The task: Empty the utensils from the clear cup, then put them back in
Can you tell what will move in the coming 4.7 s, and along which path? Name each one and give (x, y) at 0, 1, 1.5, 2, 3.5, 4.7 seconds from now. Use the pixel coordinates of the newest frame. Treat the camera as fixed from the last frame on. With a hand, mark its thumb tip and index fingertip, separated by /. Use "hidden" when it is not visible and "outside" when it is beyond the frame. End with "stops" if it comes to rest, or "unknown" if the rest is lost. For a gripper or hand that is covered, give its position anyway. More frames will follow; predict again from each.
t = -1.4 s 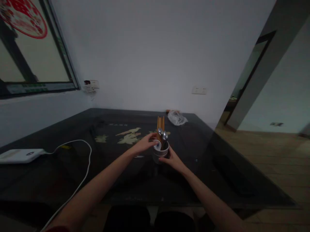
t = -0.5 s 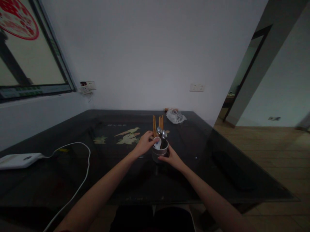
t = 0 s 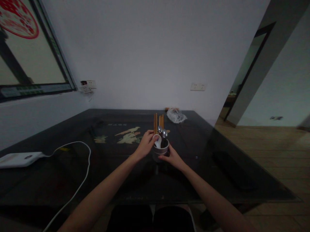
white spoon with a few chopsticks: (157, 138) (124, 134) (122, 138) hidden (131, 144) (132, 144)
left hand: (157, 136)/(160, 137) (125, 132)/(127, 131) (126, 136)/(128, 131) unknown

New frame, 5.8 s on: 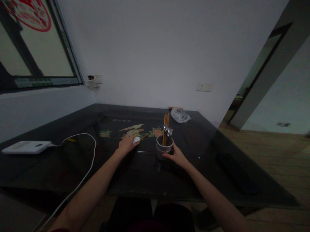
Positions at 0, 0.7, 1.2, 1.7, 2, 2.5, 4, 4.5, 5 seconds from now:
bunch of wooden chopsticks and metal spoons: (166, 130) (166, 130) (166, 130) (166, 130) (163, 129) (160, 127) (129, 136) stops
left hand: (139, 142)/(134, 138) (158, 134)/(158, 131) (170, 140)/(170, 134) (172, 139)/(171, 136) (169, 134)/(169, 134) (164, 127)/(166, 132) (130, 136)/(129, 132) (132, 136)/(130, 134) (131, 135)/(130, 134)

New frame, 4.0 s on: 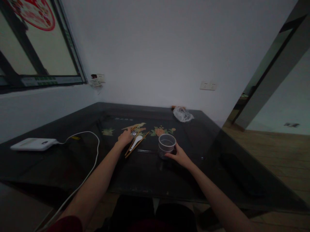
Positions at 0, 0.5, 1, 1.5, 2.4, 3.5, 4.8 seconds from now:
bunch of wooden chopsticks and metal spoons: (132, 135) (131, 133) (131, 133) (131, 132) (130, 134) (130, 135) (126, 139)
left hand: (132, 135)/(131, 130) (134, 135)/(132, 133) (134, 133)/(132, 133) (133, 134)/(131, 132) (127, 136)/(126, 133) (128, 136)/(125, 134) (166, 157)/(164, 140)

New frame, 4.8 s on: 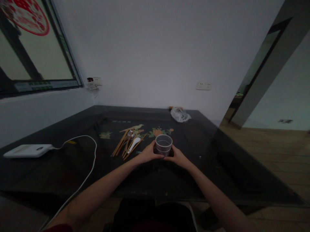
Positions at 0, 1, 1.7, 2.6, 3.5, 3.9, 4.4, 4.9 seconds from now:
clear plastic cup: (164, 146) (113, 127) (111, 131) stops
left hand: (164, 158)/(162, 141) (122, 130)/(115, 124) (117, 134)/(108, 130) (116, 131)/(102, 125) (159, 156)/(155, 159) stops
right hand: (163, 159)/(164, 143) (164, 154)/(164, 143) (166, 153)/(164, 150) (166, 153)/(164, 152) stops

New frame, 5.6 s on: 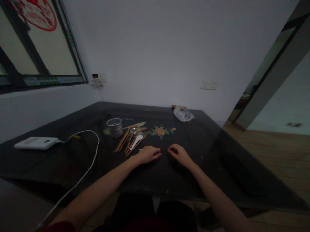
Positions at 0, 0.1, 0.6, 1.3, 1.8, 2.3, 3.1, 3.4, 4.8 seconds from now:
bunch of wooden chopsticks and metal spoons: (127, 138) (127, 138) (127, 138) (127, 138) (127, 138) (127, 138) (127, 138) (127, 138) (131, 132)
left hand: (160, 155)/(158, 156) (160, 155)/(158, 156) (160, 155)/(159, 156) (160, 155)/(159, 156) (160, 155)/(159, 156) (160, 155)/(159, 156) (161, 151)/(159, 153) (145, 134)/(145, 135) (132, 137)/(137, 133)
right hand: (169, 151)/(168, 152) (169, 151)/(168, 152) (169, 151)/(168, 152) (169, 151)/(168, 152) (169, 151)/(168, 152) (169, 151)/(168, 152) (169, 152)/(168, 152) (167, 153)/(165, 153) (129, 141)/(131, 133)

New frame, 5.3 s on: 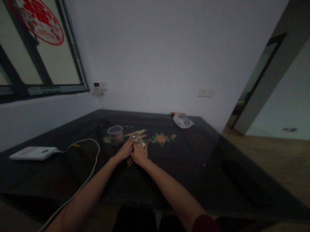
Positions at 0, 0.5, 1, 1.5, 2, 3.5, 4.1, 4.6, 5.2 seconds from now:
white spoon with a few chopsticks: (142, 147) (151, 149) (173, 152) (182, 154) (180, 161) (179, 158) (179, 158) (177, 162) (177, 162)
bunch of wooden chopsticks and metal spoons: (134, 142) (142, 143) (165, 147) (174, 149) (174, 155) (169, 154) stops
left hand: (133, 146)/(137, 140) (143, 148)/(146, 142) (165, 152)/(168, 147) (174, 153)/(176, 146) (173, 152)/(174, 144) (115, 133)/(102, 127) (122, 139)/(110, 132) (121, 140)/(113, 135) (122, 139)/(114, 134)
right hand: (132, 151)/(133, 143) (142, 154)/(142, 145) (166, 158)/(164, 148) (175, 160)/(173, 150) (176, 158)/(174, 148) (178, 154)/(175, 147) (179, 153)/(177, 147) (171, 152)/(169, 146) (121, 146)/(121, 134)

